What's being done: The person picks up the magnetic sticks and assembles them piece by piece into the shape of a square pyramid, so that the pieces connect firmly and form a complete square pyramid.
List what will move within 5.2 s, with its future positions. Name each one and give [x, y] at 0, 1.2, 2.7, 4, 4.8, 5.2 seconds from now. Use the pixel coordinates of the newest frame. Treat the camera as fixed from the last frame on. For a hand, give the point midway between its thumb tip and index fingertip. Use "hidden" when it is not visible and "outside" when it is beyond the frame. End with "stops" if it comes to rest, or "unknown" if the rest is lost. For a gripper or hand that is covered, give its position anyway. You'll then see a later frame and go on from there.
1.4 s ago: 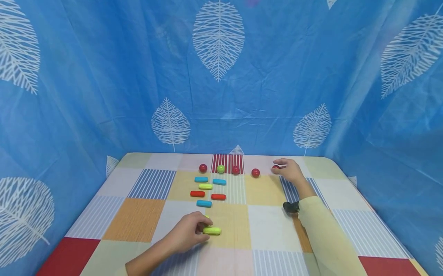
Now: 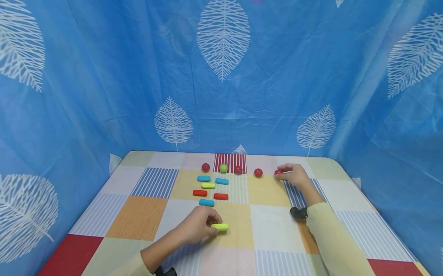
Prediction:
yellow-green magnetic stick: [220, 226] [242, 211] [256, 210] [259, 206] stops
red magnetic ball: [278, 173] [268, 204] [268, 211] [272, 206] stops
red magnetic ball: [238, 169] [238, 169] hidden [241, 172] [243, 185] [243, 197]
left hand: [221, 231] [245, 214] [248, 176] [244, 173] [247, 185] [247, 199]
right hand: [279, 173] [269, 205] [268, 212] [272, 209] stops

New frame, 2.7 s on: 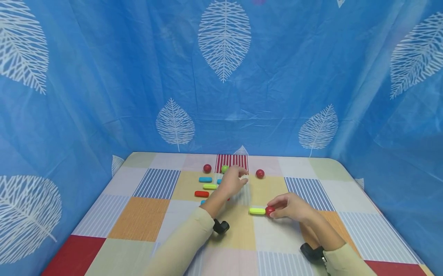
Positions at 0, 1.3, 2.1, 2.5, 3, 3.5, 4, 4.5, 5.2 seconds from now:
yellow-green magnetic stick: [258, 211] [261, 207] [261, 206] [261, 206] [259, 207] [257, 208] [256, 208] [257, 207] [264, 201]
red magnetic ball: hidden [243, 173] [244, 186] [245, 199] [244, 207] [244, 208] [244, 208] [244, 206] [256, 193]
yellow-green magnetic stick: hidden hidden hidden hidden hidden hidden hidden [206, 217] [213, 211]
left hand: [250, 177] [246, 174] [248, 185] [249, 199] [248, 209] [247, 210] [227, 213] [210, 222] [218, 216]
right hand: [270, 213] [274, 210] [275, 209] [274, 210] [273, 211] [270, 211] [259, 208] [255, 209] [261, 199]

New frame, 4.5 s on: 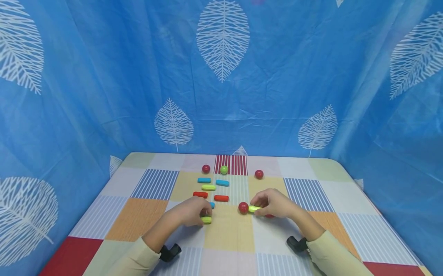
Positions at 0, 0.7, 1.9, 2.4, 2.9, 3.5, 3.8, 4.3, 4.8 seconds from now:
yellow-green magnetic stick: [255, 209] [262, 203] [262, 203] [262, 203] [262, 203] [262, 202] [262, 202] stops
red magnetic ball: [243, 208] [255, 194] [259, 193] [260, 193] [259, 193] [260, 192] stops
yellow-green magnetic stick: [205, 220] [212, 213] [228, 203] [239, 197] [246, 193] [250, 192] stops
left hand: [209, 225] [217, 218] [234, 208] [245, 200] [251, 196] [253, 195] [253, 194] [248, 180] [256, 173]
right hand: [254, 212] [260, 201] [261, 204] [261, 204] [261, 204] [261, 204] stops

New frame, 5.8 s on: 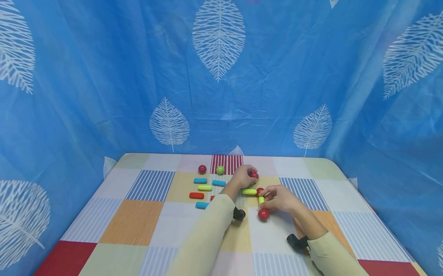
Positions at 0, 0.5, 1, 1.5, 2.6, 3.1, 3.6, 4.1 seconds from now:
yellow-green magnetic stick: [262, 202] [261, 202] [261, 201] [262, 202] [261, 201] [261, 202] [255, 214] [243, 219]
red magnetic ball: [263, 215] [263, 215] [264, 214] [264, 214] [263, 214] [263, 214] [248, 225] [230, 220]
red magnetic ball: [260, 192] [260, 192] [260, 192] [260, 192] [259, 191] [259, 192] [260, 204] [256, 218]
yellow-green magnetic stick: [249, 192] [249, 192] [249, 192] [249, 192] [248, 192] [248, 192] [249, 198] [251, 205]
red magnetic ball: [254, 176] [250, 176] [245, 179] [238, 185] [237, 191] [236, 191] [239, 193] [247, 196]
left hand: [259, 177] [253, 176] [249, 179] [242, 185] [240, 192] [239, 195] [247, 224] [235, 225]
right hand: [261, 204] [261, 204] [261, 204] [261, 204] [260, 204] [261, 191] [258, 205] [255, 219]

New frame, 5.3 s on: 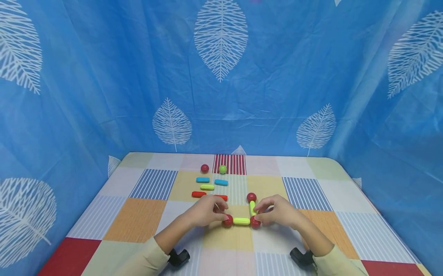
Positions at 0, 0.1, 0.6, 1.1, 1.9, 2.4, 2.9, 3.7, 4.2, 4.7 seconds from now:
blue magnetic stick: [204, 204] [204, 204] [204, 204] [206, 204] [207, 204] [217, 200] [230, 197] [239, 197] stops
left hand: [229, 217] [223, 210] [210, 203] [210, 206] [212, 208] [222, 203] [235, 200] [243, 200] [245, 200] [232, 177]
right hand: [256, 217] [257, 212] [255, 200] [253, 197] stops

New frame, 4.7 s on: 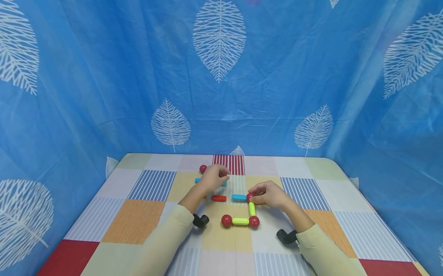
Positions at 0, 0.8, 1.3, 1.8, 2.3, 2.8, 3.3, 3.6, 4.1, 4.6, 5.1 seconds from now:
green magnetic ball: [221, 170] [221, 169] [221, 170] [223, 171] [227, 180] [229, 189] stops
left hand: [231, 177] [225, 168] [225, 171] [228, 172] [232, 181] [233, 190] [234, 193] [229, 191] [223, 200] [223, 201] [227, 201]

